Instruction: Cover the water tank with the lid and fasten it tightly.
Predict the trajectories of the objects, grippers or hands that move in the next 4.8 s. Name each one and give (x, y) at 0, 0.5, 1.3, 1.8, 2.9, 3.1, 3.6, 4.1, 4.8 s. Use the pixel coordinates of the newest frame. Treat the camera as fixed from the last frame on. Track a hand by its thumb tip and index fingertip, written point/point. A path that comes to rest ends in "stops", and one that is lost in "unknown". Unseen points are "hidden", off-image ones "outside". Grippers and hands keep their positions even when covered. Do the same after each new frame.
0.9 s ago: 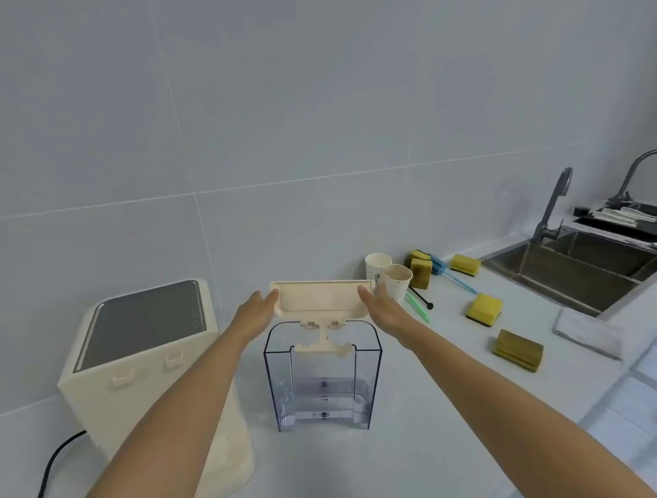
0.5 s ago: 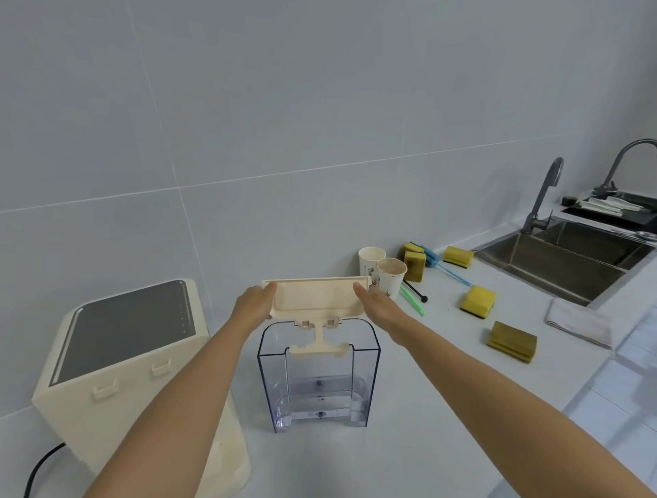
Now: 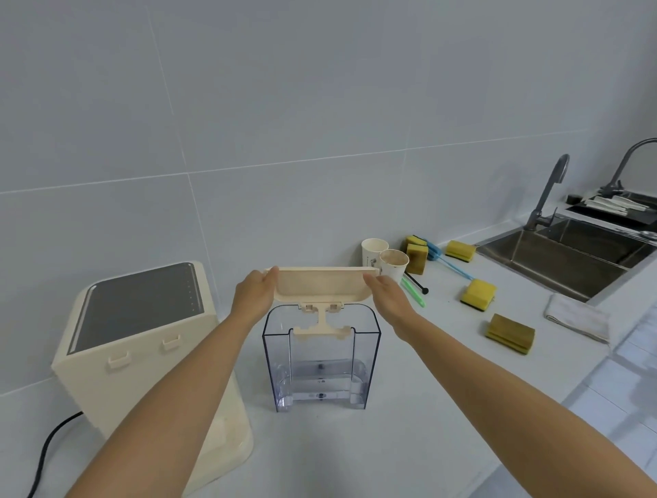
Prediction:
cream plastic tank lid: (321, 284) (323, 301) (321, 318) (320, 318) (326, 328) (324, 330) (331, 328) (330, 334) (323, 331)
clear plastic water tank: (321, 361) (321, 361) (321, 361) (324, 367) (329, 388) (323, 393) (323, 394) (324, 401) (329, 383)
left hand: (273, 266)/(269, 291) (270, 292)/(261, 316) (269, 327)/(255, 333) (296, 341)/(265, 331) (305, 309)/(306, 302) (312, 304)/(317, 300) (345, 314)/(308, 297) (356, 354)/(314, 316) (320, 361)/(294, 315)
right hand: (367, 273)/(361, 283) (378, 292)/(376, 302) (377, 318)/(380, 322) (355, 292)/(366, 283) (335, 338)/(359, 346) (328, 347)/(350, 357) (330, 290)/(336, 279) (308, 302)/(303, 295) (337, 312)/(341, 299)

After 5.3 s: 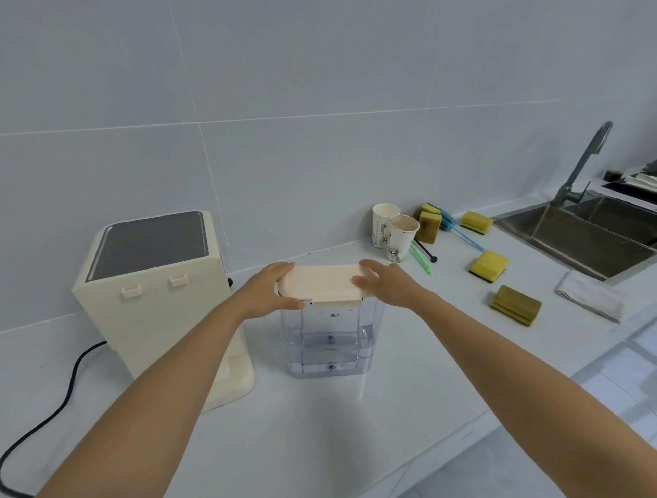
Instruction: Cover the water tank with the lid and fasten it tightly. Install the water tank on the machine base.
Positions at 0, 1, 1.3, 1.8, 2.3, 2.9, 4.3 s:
cream plastic tank lid: (324, 282) (332, 282) (323, 271) (255, 250) (155, 255) (150, 267) (161, 287)
clear plastic water tank: (330, 334) (330, 333) (325, 326) (267, 317) (175, 329) (165, 335) (176, 352)
left hand: (305, 304)/(293, 260) (310, 329)/(291, 291) (303, 322)/(284, 287) (233, 315)/(220, 283) (129, 331)/(113, 291) (119, 339)/(111, 297) (133, 356)/(121, 319)
right hand: (353, 278)/(359, 262) (356, 328)/(363, 287) (350, 320)/(356, 278) (297, 305)/(303, 261) (207, 311)/(214, 266) (196, 321)/(203, 280) (205, 336)/(212, 289)

